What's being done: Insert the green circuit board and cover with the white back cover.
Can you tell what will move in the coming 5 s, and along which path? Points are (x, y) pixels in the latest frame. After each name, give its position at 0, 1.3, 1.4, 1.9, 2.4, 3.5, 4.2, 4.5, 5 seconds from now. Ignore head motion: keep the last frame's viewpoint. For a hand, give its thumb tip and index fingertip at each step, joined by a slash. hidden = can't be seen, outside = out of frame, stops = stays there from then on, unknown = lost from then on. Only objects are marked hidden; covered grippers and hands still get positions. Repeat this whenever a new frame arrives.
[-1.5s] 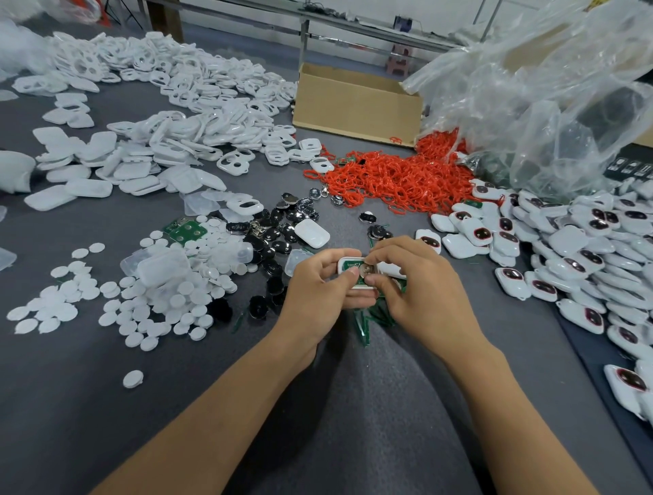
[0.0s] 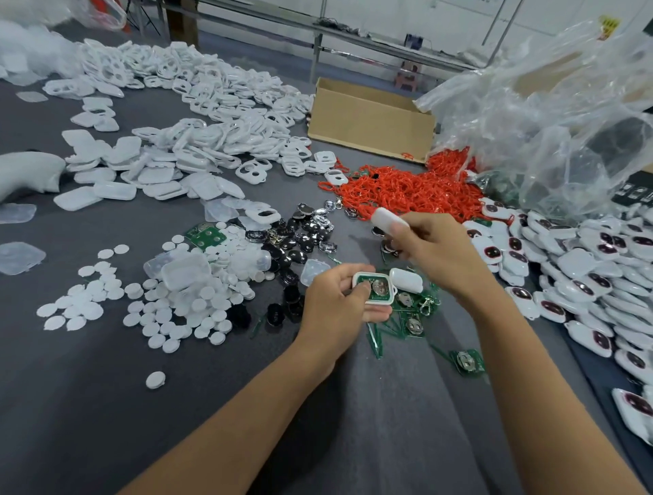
white back cover: (390, 223) (387, 289) (390, 288) (410, 286) (410, 298) (392, 289) (383, 289) (411, 287) (417, 298)
left hand: (363, 284)/(377, 274) (369, 283)/(386, 276) (371, 284)/(389, 276) (366, 281)/(374, 267) (364, 287)/(372, 263) (374, 297)/(385, 274) (370, 272)/(387, 273) (355, 269)/(379, 272) (353, 259)/(384, 275)
right hand: (389, 222)/(391, 243) (386, 274)/(380, 271) (382, 279)/(381, 270) (409, 300)/(394, 275) (405, 311)/(386, 285) (397, 310)/(384, 271) (391, 308)/(374, 266) (422, 304)/(410, 270) (385, 290)/(384, 278)

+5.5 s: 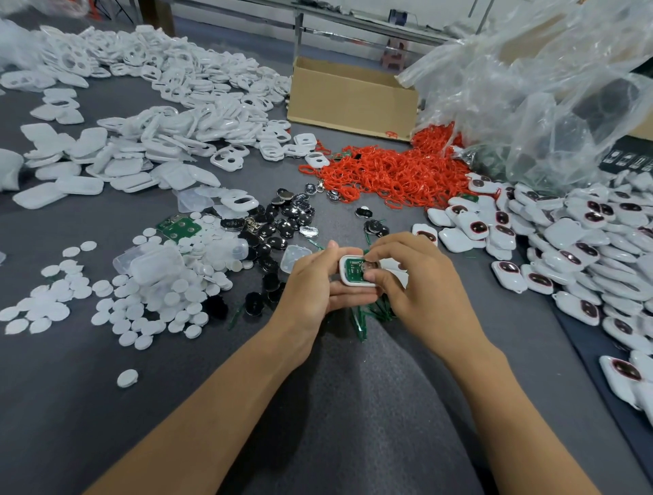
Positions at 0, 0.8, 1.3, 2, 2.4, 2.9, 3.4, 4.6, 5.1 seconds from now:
white casing with green circuit board: (359, 270) (359, 268) (356, 266) (344, 273) (351, 266) (357, 273) (358, 267) (349, 263) (358, 271)
white back cover: (397, 276) (388, 275) (395, 280) (370, 257) (397, 244) (367, 264) (396, 229) (381, 244) (382, 250)
left hand: (334, 241)/(365, 256) (347, 257)/(363, 256) (333, 241)/(359, 254) (335, 246)/(349, 245) (355, 284)/(350, 241) (371, 288)/(356, 244) (370, 287)/(360, 240) (361, 283)/(355, 241) (370, 293)/(368, 251)
right hand: (369, 271)/(365, 262) (380, 256)/(371, 250) (389, 288)/(389, 265) (370, 265)/(368, 245) (394, 251)/(394, 230) (368, 271)/(358, 250) (402, 235)/(397, 207) (386, 252)/(379, 225) (385, 261)/(380, 234)

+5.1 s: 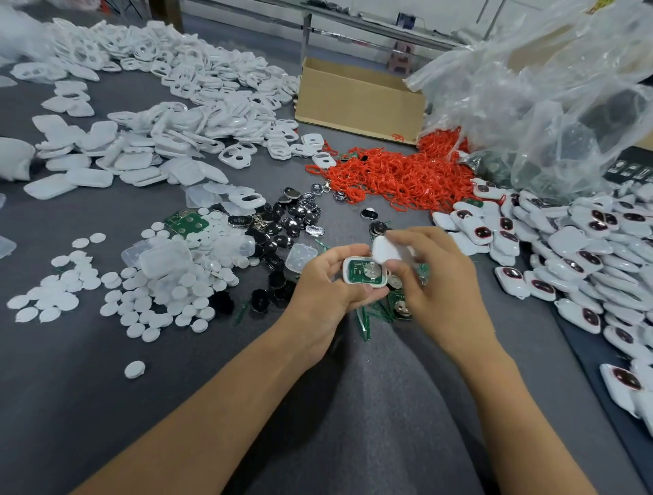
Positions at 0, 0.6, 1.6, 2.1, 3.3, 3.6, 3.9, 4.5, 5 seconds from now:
white casing with green circuit board: (364, 272) (362, 273) (363, 273) (364, 273) (362, 275) (361, 278) (362, 271) (353, 243) (374, 268)
white back cover: (389, 251) (407, 278) (413, 283) (400, 257) (362, 271) (361, 275) (362, 269) hidden hidden
left hand: (375, 293)/(374, 252) (376, 296)/(375, 253) (377, 294)/(372, 254) (374, 297)/(373, 254) (354, 258)/(362, 247) (357, 262)/(367, 248) (360, 255)/(366, 235) (351, 245)/(361, 231) (366, 272)/(382, 247)
right hand: (391, 262)/(387, 236) (369, 278)/(372, 264) (409, 258)/(404, 243) (393, 274)/(398, 243) (367, 269)/(358, 259) (368, 267)/(362, 274) (369, 261)/(362, 263) (360, 260)/(359, 243) (373, 280)/(366, 259)

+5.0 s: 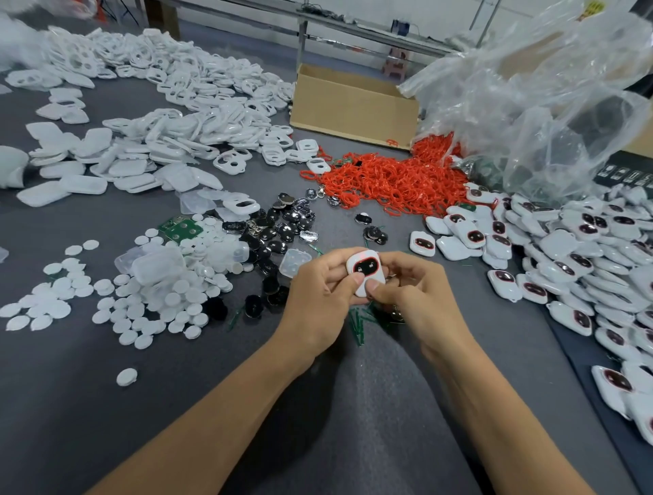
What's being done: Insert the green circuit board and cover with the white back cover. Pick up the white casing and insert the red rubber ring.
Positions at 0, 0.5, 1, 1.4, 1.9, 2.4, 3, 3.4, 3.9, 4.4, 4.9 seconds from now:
white back cover: (378, 261) (378, 261) (378, 261) (380, 256) hidden hidden (308, 299) (310, 290) (318, 292) (336, 298) (342, 303)
white front casing with holes: (241, 203) (241, 203) (241, 203) (241, 203) (241, 203) (237, 203) (346, 266) (347, 262) (336, 263) (344, 271) (345, 271)
red rubber ring: hidden hidden hidden hidden hidden hidden hidden hidden (373, 224) (361, 249) (367, 252)
left hand: (359, 276)/(375, 252) (359, 261)/(354, 247) (348, 260)/(348, 247) (346, 266)/(352, 253) (339, 290)/(349, 245) (314, 316)/(334, 299) (347, 246)/(354, 246) (342, 252)/(351, 249) (338, 252)/(344, 226) (357, 257)/(362, 245) (363, 261)/(365, 256)
right hand: (366, 285)/(359, 264) (374, 275)/(367, 261) (461, 256)/(460, 225) (392, 270)/(393, 254) (342, 235)/(347, 243) (236, 209)/(252, 209) (345, 260)/(355, 258) (390, 212)/(393, 214) (375, 221)/(374, 218) (367, 253)/(363, 236) (374, 251)/(372, 238)

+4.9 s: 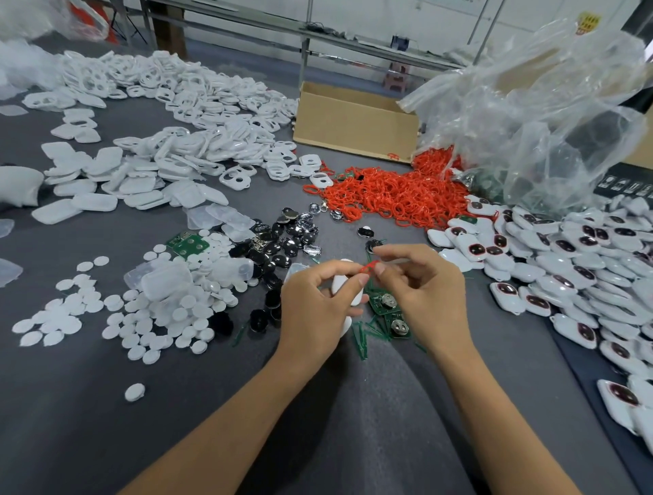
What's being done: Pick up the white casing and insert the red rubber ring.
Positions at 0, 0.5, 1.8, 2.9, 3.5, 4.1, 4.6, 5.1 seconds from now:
white front casing with holes: (348, 286) (347, 280) (358, 284) (349, 281) (356, 272) (366, 279) (361, 285) (363, 290)
red rubber ring: (369, 266) (386, 267) (362, 268) (355, 270) (365, 267) (369, 268) (363, 272) hidden
left hand: (365, 275)/(367, 271) (352, 280)/(365, 273) (356, 267)/(372, 264) (344, 267)/(357, 261) (358, 266)/(365, 260) (360, 271)/(379, 271) (357, 270)/(370, 265) (360, 274)/(347, 246)
right hand: (377, 266)/(374, 253) (386, 263)/(381, 256) (381, 268)/(368, 260) (357, 278)/(368, 244) (372, 266)/(372, 265) (380, 273)/(360, 258) (368, 268)/(357, 270) (373, 270)/(368, 265)

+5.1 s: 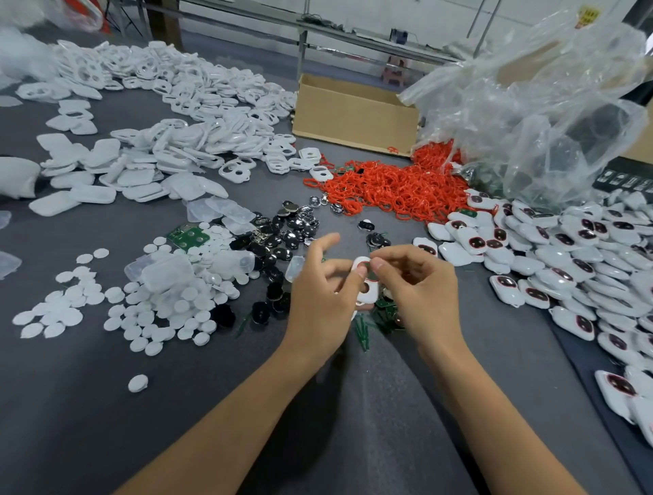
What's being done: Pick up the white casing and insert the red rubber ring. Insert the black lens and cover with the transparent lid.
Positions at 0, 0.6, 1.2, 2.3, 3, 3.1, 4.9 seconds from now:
white front casing with holes: (364, 283) (352, 280) (355, 272) (357, 280) (343, 274) (344, 274) hidden
red rubber ring: hidden hidden (351, 263) (355, 268) (338, 265) (339, 265) hidden
black lens: hidden hidden (319, 206) (356, 270) (337, 267) (338, 266) hidden
left hand: (361, 266)/(349, 239) (352, 282)/(360, 258) (356, 281)/(361, 258) (354, 279)/(367, 261) (342, 271)/(342, 261) (341, 268)/(345, 260) unknown
right hand: (374, 263)/(370, 257) (313, 223)/(314, 231) (323, 201)/(316, 204) (354, 269)/(361, 264) (368, 264)/(352, 241) (380, 256)/(363, 233) (261, 271)/(253, 260)

